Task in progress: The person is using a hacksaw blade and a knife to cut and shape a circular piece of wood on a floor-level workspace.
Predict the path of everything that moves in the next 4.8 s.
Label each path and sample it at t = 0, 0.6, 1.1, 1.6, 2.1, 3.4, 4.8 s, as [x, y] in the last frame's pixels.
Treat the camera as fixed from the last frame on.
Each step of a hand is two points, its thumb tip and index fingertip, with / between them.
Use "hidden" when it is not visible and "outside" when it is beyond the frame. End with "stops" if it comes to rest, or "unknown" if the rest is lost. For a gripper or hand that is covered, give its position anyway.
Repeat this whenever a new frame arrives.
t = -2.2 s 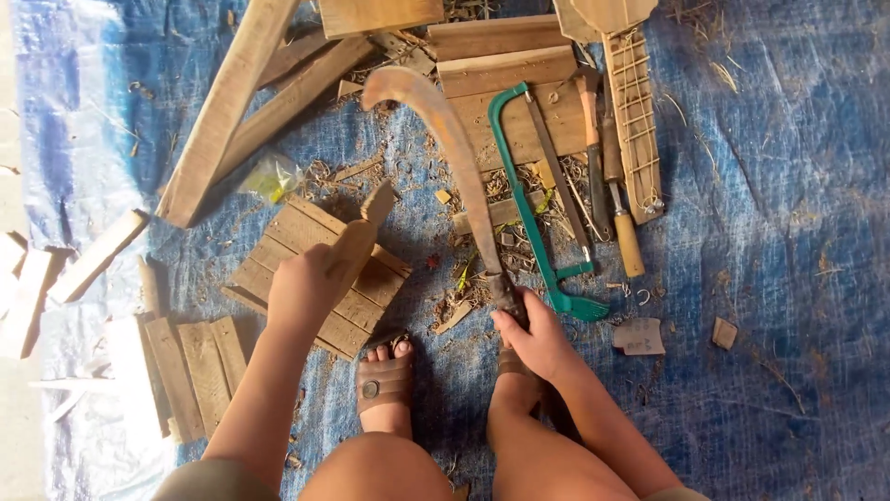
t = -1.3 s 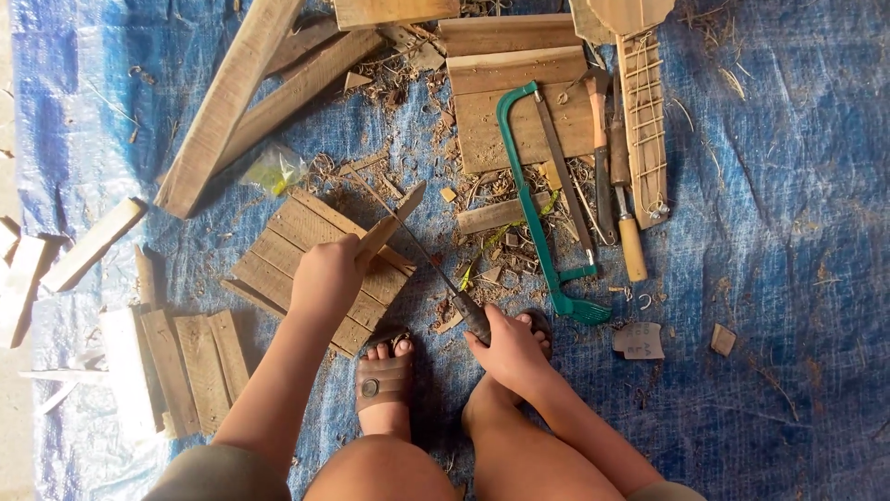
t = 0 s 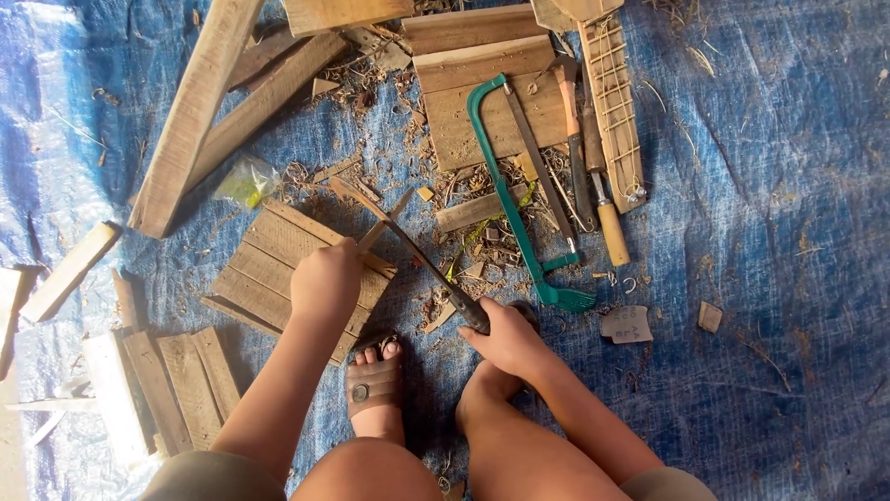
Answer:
long-handled hooked knife: [432, 270] [425, 277] [425, 260] [400, 285] [401, 287] [411, 287] [429, 296]
round wooden piece with tab: [375, 231] [348, 275] [325, 250] [333, 256] [336, 252] [344, 262] [355, 284]
left hand: [355, 262]/[346, 265] [332, 258]/[318, 260] [312, 274]/[297, 274] [326, 275]/[316, 275] [321, 276]/[302, 283] [333, 281]/[318, 295] [373, 305]/[366, 292]
right hand: [465, 334]/[476, 325] [458, 332]/[465, 318] [448, 322]/[459, 303] [431, 321]/[447, 310] [428, 326]/[440, 330] [437, 339]/[452, 329] [465, 354]/[472, 351]

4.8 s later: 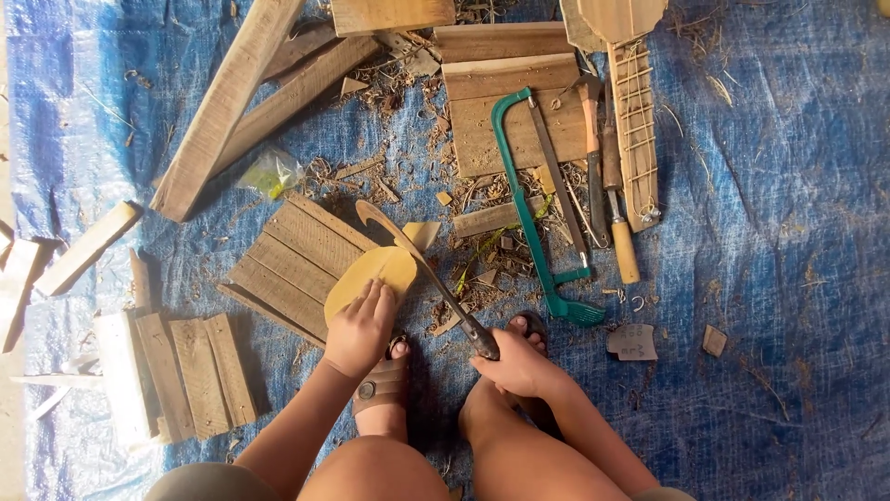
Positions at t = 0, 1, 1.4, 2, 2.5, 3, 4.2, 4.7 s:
long-handled hooked knife: [445, 295] [440, 287] [434, 286] [426, 280] [431, 289] [435, 287] stops
round wooden piece with tab: [375, 277] [375, 255] [369, 259] [370, 251] [370, 255] [371, 250] [369, 257] [369, 257]
left hand: [391, 299]/[386, 286] [376, 276]/[368, 276] [354, 270]/[343, 275] [366, 274]/[352, 284] [360, 272]/[347, 279] stops
right hand: [478, 354]/[484, 352] [470, 342]/[481, 338] [462, 340]/[473, 338] [456, 324]/[478, 332] [447, 343]/[473, 348] [462, 331]/[479, 347] [504, 322]/[455, 337] [481, 326]/[464, 335]

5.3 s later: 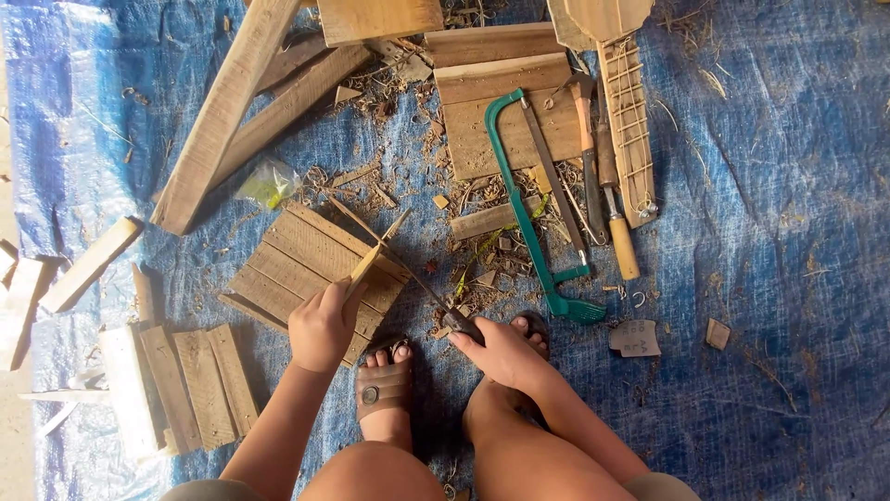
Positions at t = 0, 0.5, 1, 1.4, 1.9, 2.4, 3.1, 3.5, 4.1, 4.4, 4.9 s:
long-handled hooked knife: [431, 294] [445, 297] [445, 307] [454, 301] [449, 305] [452, 301] [440, 300] [441, 303] [421, 293] [419, 291] [440, 292]
round wooden piece with tab: [367, 262] [371, 276] [366, 284] [366, 280] [370, 281] [367, 269] [338, 246] [339, 248] [345, 252] [338, 263] [359, 256]
left hand: [360, 284]/[348, 286] [384, 301]/[374, 293] [380, 324]/[381, 312] [387, 342]/[384, 299] [368, 309]/[313, 264] [351, 281]/[327, 258] [327, 269]/[298, 250] [335, 265]/[332, 248] [342, 267]/[327, 264] [327, 271]/[313, 275] [350, 271]/[337, 267]
right hand: [459, 334]/[469, 347] [472, 335]/[484, 350] [476, 341]/[487, 349] [476, 339]/[488, 363] [476, 346]/[488, 362] [472, 341]/[481, 360] [464, 344]/[473, 354] [469, 348]/[477, 356] [443, 323]/[455, 342] [440, 321]/[450, 342] [475, 331]/[463, 354]

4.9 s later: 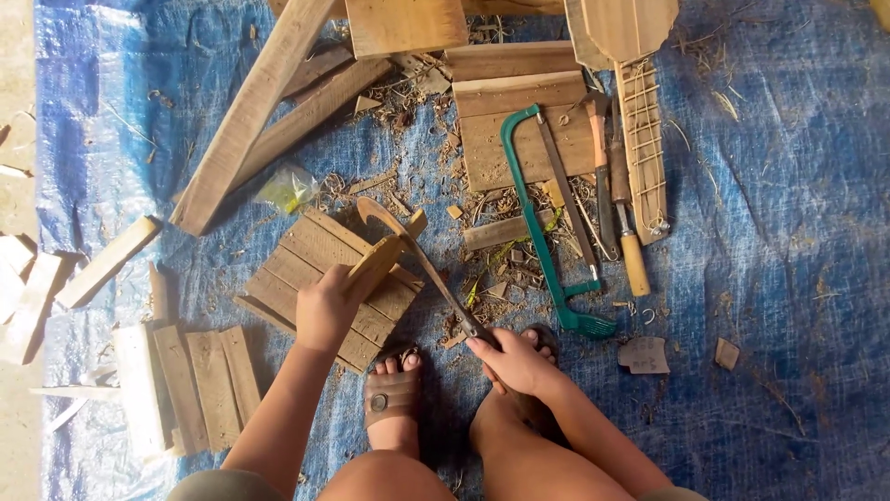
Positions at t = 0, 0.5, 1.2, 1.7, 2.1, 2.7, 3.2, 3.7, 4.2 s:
long-handled hooked knife: [455, 303] [491, 254] [440, 299] [452, 304] [453, 302] [450, 298] [451, 298] [483, 264] [448, 301]
round wooden piece with tab: [375, 264] [386, 260] [382, 275] [388, 273] [391, 271] [385, 270] [386, 268] [376, 273] [386, 280]
left hand: [366, 279]/[353, 275] [372, 280]/[364, 278] [373, 292]/[358, 288] [377, 292]/[364, 284] [375, 293]/[366, 285] [376, 287]/[366, 281] [378, 286]/[364, 287] [369, 288]/[355, 288] [377, 296]/[365, 293]
right hand: [489, 343]/[475, 366] [484, 311]/[486, 316] [456, 349]/[471, 361] [464, 350]/[475, 357] [466, 362]/[479, 364] [469, 343]/[482, 346] [467, 354]/[474, 354] [500, 314]/[491, 324] [471, 329]/[477, 350]

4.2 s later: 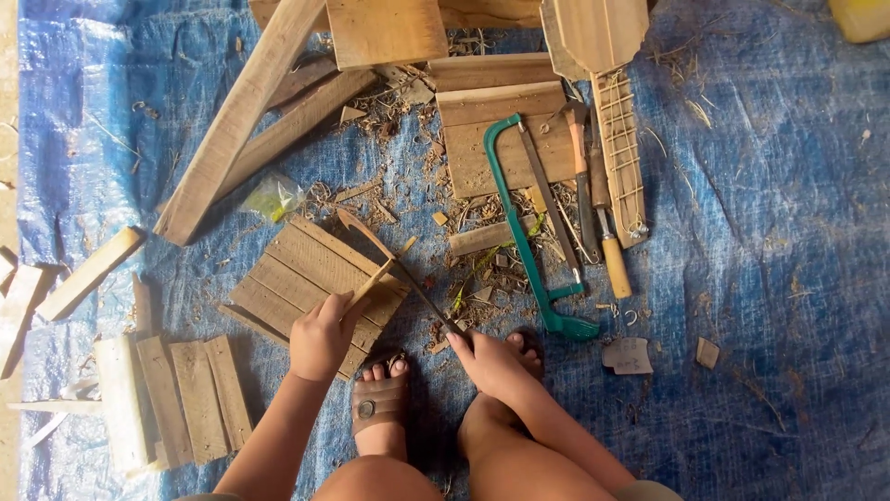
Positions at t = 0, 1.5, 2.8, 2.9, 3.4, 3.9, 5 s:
long-handled hooked knife: [432, 306] [486, 291] [494, 308] stops
round wooden piece with tab: [370, 285] [369, 259] [340, 297] [347, 294] [344, 327] [357, 315] [329, 300]
green hacksaw: [521, 239] [521, 239] [521, 239] [521, 239] [534, 248] [556, 227] [344, 257]
left hand: [361, 302]/[349, 299] [398, 230]/[398, 237] [325, 319]/[318, 315] [333, 316]/[323, 311] [310, 310]/[305, 313] [355, 313]/[307, 279] [373, 333]/[320, 286]
right hand: [455, 333]/[462, 355] [517, 327]/[535, 313] [550, 328]/[564, 330] [550, 329]/[566, 328] [559, 334]/[568, 328] [594, 336]/[596, 345] [415, 338]/[424, 351]

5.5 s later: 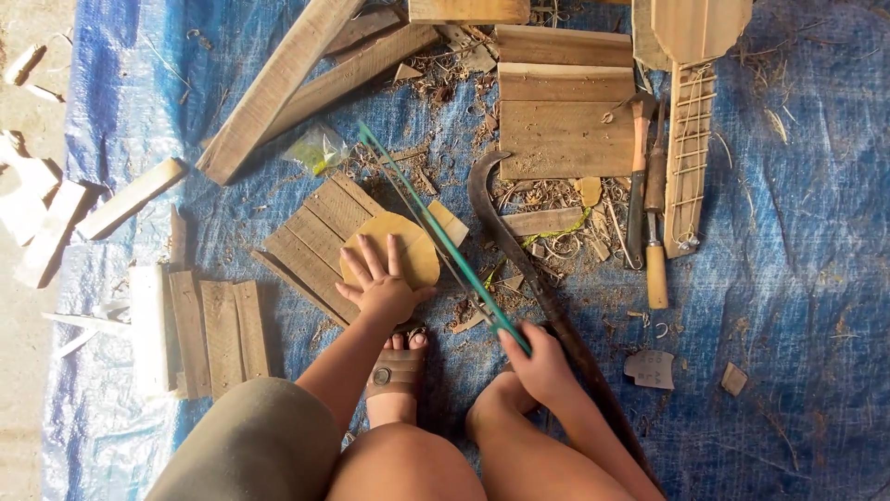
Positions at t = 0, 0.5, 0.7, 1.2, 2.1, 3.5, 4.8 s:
green hacksaw: [444, 239] [483, 273] [447, 243] [444, 253] [450, 261] [426, 226] [466, 249]
left hand: [435, 289]/[388, 236] [431, 292]/[394, 238] [429, 297]/[397, 236] [426, 287]/[386, 234] [425, 290]/[388, 234] [430, 293]/[398, 237] [433, 297]/[411, 242]
right hand: [497, 333]/[507, 352] [562, 358]/[563, 372] [504, 329]/[511, 343] [511, 340]/[518, 362] [516, 353]/[515, 368] [485, 311]/[494, 340] [514, 345]/[513, 354]

